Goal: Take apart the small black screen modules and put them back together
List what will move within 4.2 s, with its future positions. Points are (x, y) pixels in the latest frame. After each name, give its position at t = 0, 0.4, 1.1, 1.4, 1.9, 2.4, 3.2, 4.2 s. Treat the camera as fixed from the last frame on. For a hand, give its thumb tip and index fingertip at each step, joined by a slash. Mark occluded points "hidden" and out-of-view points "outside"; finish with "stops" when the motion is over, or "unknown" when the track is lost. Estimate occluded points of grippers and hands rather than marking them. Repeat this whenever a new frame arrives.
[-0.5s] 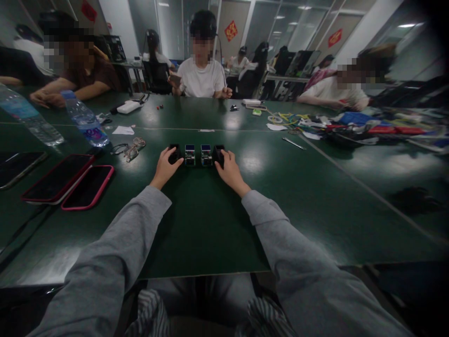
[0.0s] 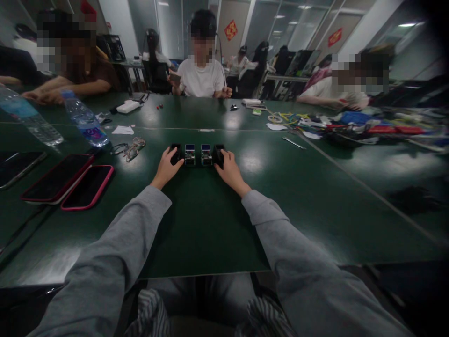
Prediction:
left hand: (183, 160)/(177, 148) (167, 151)/(169, 147) (169, 152)/(168, 153) (163, 157)/(164, 151) (167, 163)/(168, 156) stops
right hand: (216, 165)/(222, 150) (217, 165)/(221, 150) (216, 164)/(220, 150) (216, 163)/(221, 150) (217, 163)/(221, 150) (230, 154)/(230, 150) (228, 154)/(230, 150) (221, 159)/(229, 151)

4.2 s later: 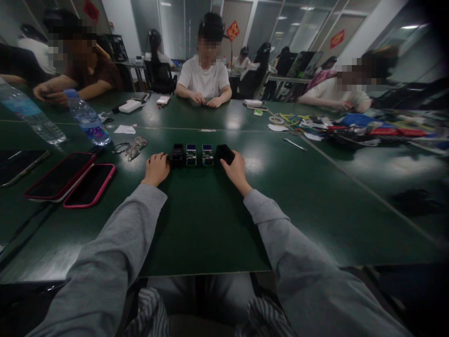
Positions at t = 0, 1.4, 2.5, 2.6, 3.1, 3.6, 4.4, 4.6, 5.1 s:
black plastic module case: (224, 154) (360, 204) stops
green circuit board with screen: (208, 155) (208, 155) (212, 161) (214, 162) (211, 165) (210, 172) (211, 172) (211, 170) (214, 167)

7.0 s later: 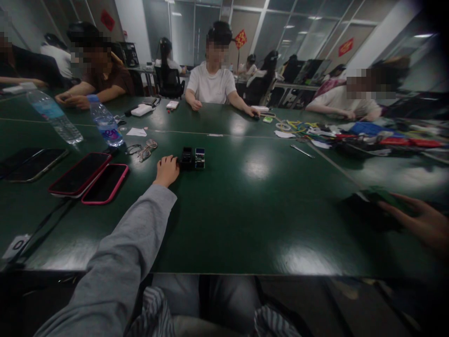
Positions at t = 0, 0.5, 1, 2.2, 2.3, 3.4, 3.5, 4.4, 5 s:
black plastic module case: (372, 214) (366, 214) hidden (231, 160) stops
green circuit board with screen: hidden (368, 204) hidden (232, 153) stops
green circuit board with screen: (200, 158) (200, 158) (200, 158) (210, 164) stops
left hand: (177, 165)/(178, 158) (178, 165)/(178, 158) (178, 165)/(178, 159) (188, 160)/(189, 153) (187, 160)/(188, 154) (187, 161)/(187, 152) (187, 162)/(187, 152) (189, 163)/(186, 150) (190, 163)/(189, 154)

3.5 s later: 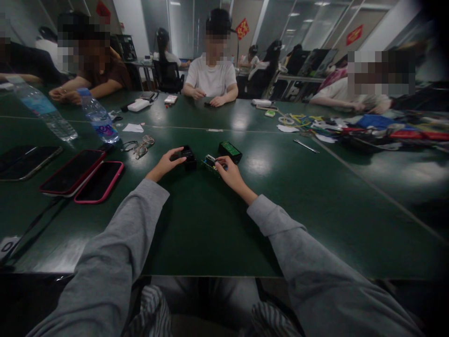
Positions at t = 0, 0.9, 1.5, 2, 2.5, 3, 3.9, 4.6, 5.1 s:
green circuit board with screen: (213, 164) (211, 164) (211, 163) (211, 163) (214, 163) (212, 164) (213, 163) (227, 199) (389, 217)
right hand: (216, 164)/(216, 161) (211, 172)/(212, 159) (210, 172)/(213, 157) (210, 171)/(212, 156) (213, 168)/(215, 157) (212, 170)/(213, 158) (213, 169)/(215, 158) (231, 208)/(228, 189) (384, 227)/(384, 207)

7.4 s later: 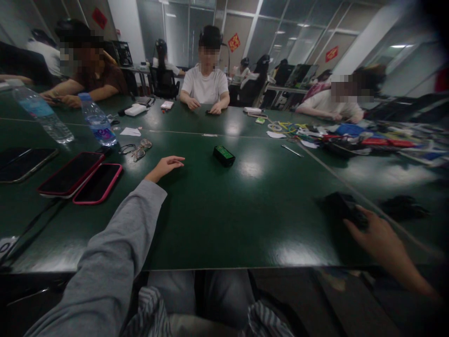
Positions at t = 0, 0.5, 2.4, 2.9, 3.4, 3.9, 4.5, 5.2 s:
black plastic module case: (347, 211) (199, 176) (188, 162) (189, 162) (188, 162) (189, 159) (189, 160) (199, 164)
green circuit board with screen: (276, 191) (197, 170) (190, 155) (191, 155) (190, 155) (190, 153) (190, 153) (201, 158)
right hand: (341, 218)/(353, 206) (197, 189)/(201, 169) (201, 179)/(195, 165) (201, 182)/(195, 167) (201, 183)/(195, 168) (200, 184)/(194, 168) (200, 183)/(193, 169) (202, 171)/(206, 162)

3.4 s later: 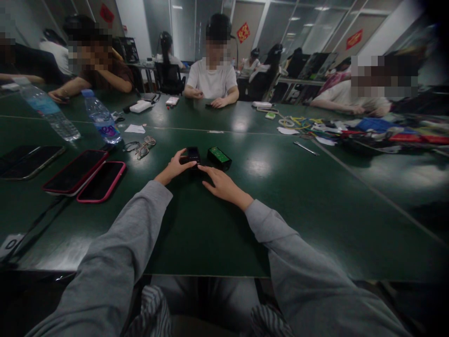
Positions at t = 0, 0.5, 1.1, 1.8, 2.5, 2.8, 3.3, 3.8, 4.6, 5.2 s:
black plastic module case: (192, 160) (193, 157) (193, 158) (203, 163) (207, 164) (207, 161) (206, 161) (208, 167) (210, 164) (213, 162)
green circuit board with screen: (192, 154) (192, 152) (193, 152) (204, 157) (208, 158) hidden hidden hidden (210, 158) hidden
right hand: (204, 183)/(198, 167) (204, 183)/(197, 167) (204, 183)/(197, 168) (206, 171)/(210, 161) (210, 171)/(212, 158) (210, 174)/(212, 158) (208, 175)/(209, 161) (208, 172)/(209, 164) (211, 167)/(211, 162) (213, 173)/(213, 161)

